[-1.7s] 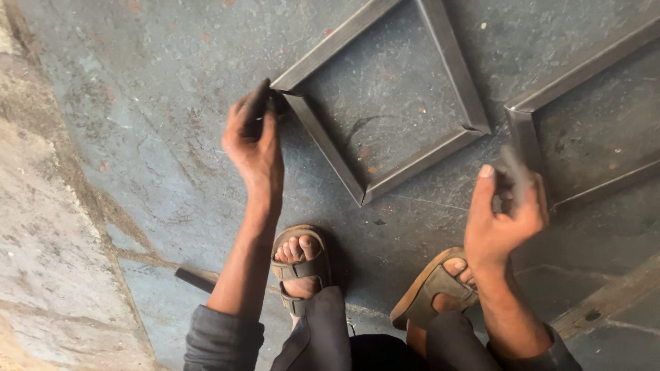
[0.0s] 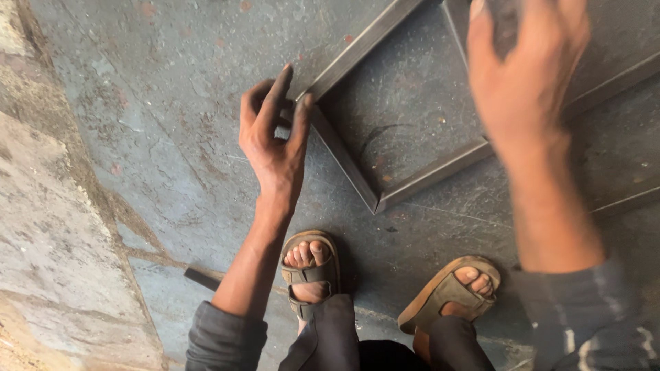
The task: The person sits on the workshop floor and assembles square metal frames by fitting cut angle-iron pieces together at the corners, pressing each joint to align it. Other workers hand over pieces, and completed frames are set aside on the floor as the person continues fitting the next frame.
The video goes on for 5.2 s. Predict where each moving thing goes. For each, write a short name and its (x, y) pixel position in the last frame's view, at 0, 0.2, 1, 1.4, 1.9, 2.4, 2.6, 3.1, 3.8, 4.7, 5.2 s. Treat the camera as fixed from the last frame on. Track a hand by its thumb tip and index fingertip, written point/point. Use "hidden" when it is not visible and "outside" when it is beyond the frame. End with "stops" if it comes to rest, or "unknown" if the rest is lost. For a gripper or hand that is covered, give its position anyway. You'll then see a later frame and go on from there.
mitred steel tube piece: (363, 43) (365, 44) (362, 35) (362, 35) (362, 35) (362, 35) (375, 19) (376, 24) (371, 25) (371, 25) (378, 19)
mitred steel tube piece: (467, 57) (478, 59) (478, 59) (478, 59) (474, 43) (477, 42) (487, 24) (536, 15) (653, 59) (532, 51) (470, 36)
left hand: (309, 100)/(287, 70) (316, 102)/(291, 69) (293, 114)/(286, 97) (293, 112)/(287, 97) (301, 113)/(288, 98) (360, 72)/(334, 6) (364, 54)/(374, 4) (364, 56)/(371, 12) (454, 148)/(464, 94) (391, 38)/outside (358, 51)/outside
right hand: (481, 30)/outside (505, 11)/outside (483, 156)/(509, 131) (485, 144)/(507, 122) (467, 98)/(492, 81) (446, 83)/(486, 34) (467, 46)/(495, 8) (499, 40)/outside (618, 104)/(611, 70) (488, 76)/(528, 44) (445, 57)/(473, 9)

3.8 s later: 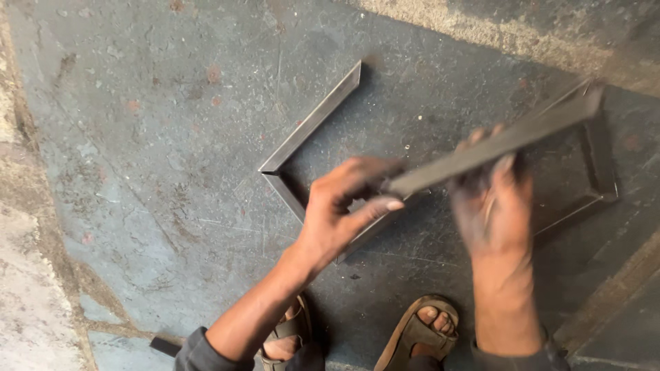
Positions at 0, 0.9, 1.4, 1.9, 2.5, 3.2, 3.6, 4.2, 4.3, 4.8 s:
mitred steel tube piece: (312, 120) (312, 120) (323, 110) (319, 113) (305, 141) stops
mitred steel tube piece: (495, 145) (434, 134) (393, 121) (393, 123) (396, 143) stops
mitred steel tube piece: (375, 227) (375, 227) (375, 227) (375, 227) (375, 227) (387, 219) (389, 221) (390, 218) stops
left hand: (390, 206)/(392, 164) (334, 123)/(322, 68) (313, 129)/(325, 93) (313, 128)/(326, 92) (229, 148)/(227, 131) (261, 185)/(256, 168) stops
right hand: (507, 165)/(500, 140) (415, 146)/(438, 123) (382, 131)/(397, 98) (381, 132)/(392, 97) (448, 162)/(465, 143) (434, 197)/(448, 174) (407, 225)/(417, 218) (335, 270)/(359, 262) (335, 269)/(359, 261) (341, 268)/(360, 258)

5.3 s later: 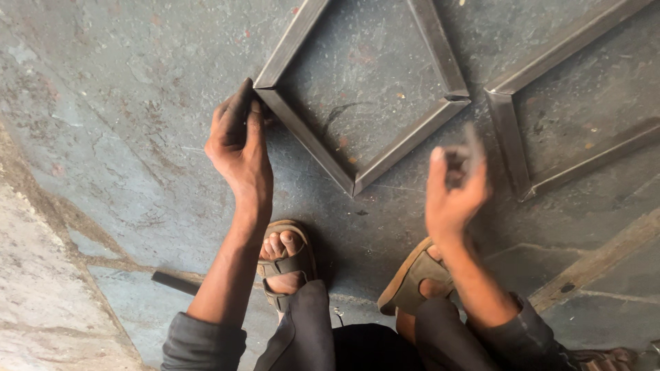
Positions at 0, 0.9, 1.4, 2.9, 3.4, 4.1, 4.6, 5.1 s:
mitred steel tube piece: (300, 28) (300, 28) (300, 28) (300, 28) (300, 28) outside outside (319, 4)
mitred steel tube piece: (434, 34) (434, 34) (434, 34) (434, 34) (434, 34) outside outside (427, 1)
left hand: (256, 107)/(249, 84) (255, 108)/(249, 86) (262, 107)/(253, 83) (342, 189)/(356, 163) (341, 187)/(360, 164) outside outside outside
right hand: (436, 156)/(458, 137) (440, 130)/(468, 96) (447, 125)/(469, 91) (451, 123)/(470, 89) (455, 121)/(474, 93) outside outside outside

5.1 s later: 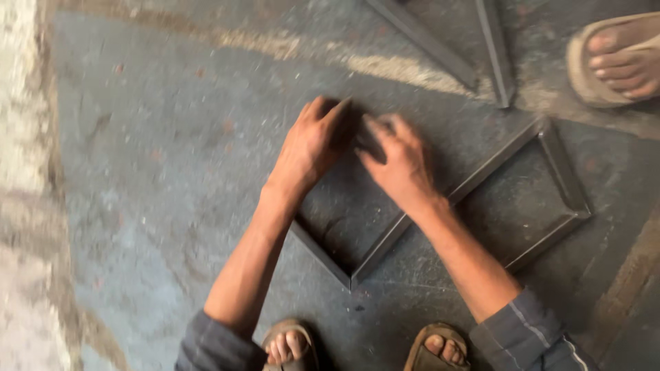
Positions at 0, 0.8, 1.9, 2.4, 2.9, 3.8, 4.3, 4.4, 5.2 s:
mitred steel tube piece: (318, 162) (310, 149) (310, 149) (310, 149) (310, 149) (310, 149) (310, 149) (310, 149) (315, 139)
left hand: (347, 133)/(353, 102) (297, 144)/(287, 109) (276, 201)/(261, 171) (239, 197)/(229, 175) (262, 195)/(261, 172) (269, 199)/(266, 181) (293, 191)/(275, 167) (297, 185)/(277, 158) (305, 160)/(301, 136)
right hand: (361, 149)/(366, 115) (372, 143)/(393, 104) (412, 259)/(422, 263) (403, 272)/(407, 260) unknown

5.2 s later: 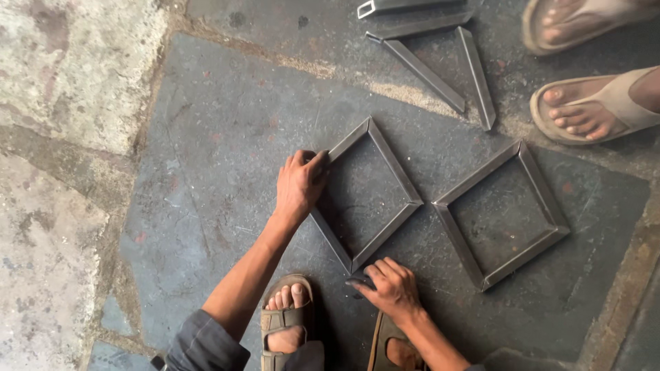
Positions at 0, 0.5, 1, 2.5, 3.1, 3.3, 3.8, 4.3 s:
left hand: (326, 174)/(327, 153) (329, 176)/(328, 150) (331, 180)/(331, 155) (284, 199)/(285, 182) (291, 203)/(291, 188) (291, 203)/(292, 188) (292, 197)/(291, 184) (330, 173)/(335, 143)
right hand: (354, 284)/(369, 275) (375, 167)/(394, 138) (378, 157)/(387, 138) (373, 249)/(382, 239) (359, 284)/(370, 282) stops

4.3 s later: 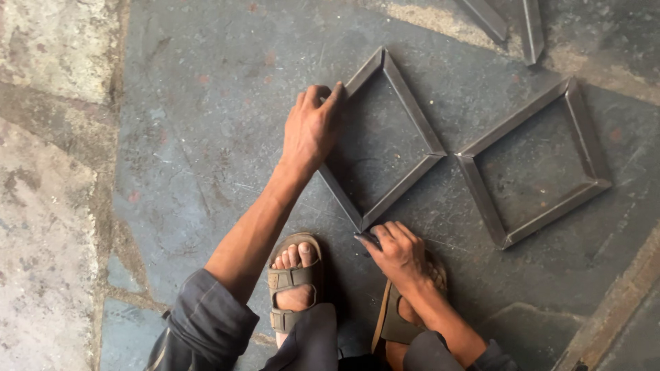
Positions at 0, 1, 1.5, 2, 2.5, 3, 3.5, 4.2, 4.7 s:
mitred steel tube piece: (349, 90) (347, 93) (348, 95) (347, 98) (340, 100) stops
left hand: (337, 119)/(342, 82) (367, 96)/(366, 51) (385, 72)/(394, 39) (380, 76)/(391, 48) (321, 102)/(309, 71) (293, 157)/(289, 139) (296, 156)/(292, 139) (299, 155)/(291, 136) (301, 147)/(289, 132)
right hand: (362, 238)/(375, 234) (389, 114)/(411, 83) (383, 85)/(393, 60) (384, 93)/(393, 68) (457, 113)/(467, 103) (437, 181)/(448, 161) (433, 175)/(447, 151) (432, 176)/(445, 153) (410, 193)/(420, 182)

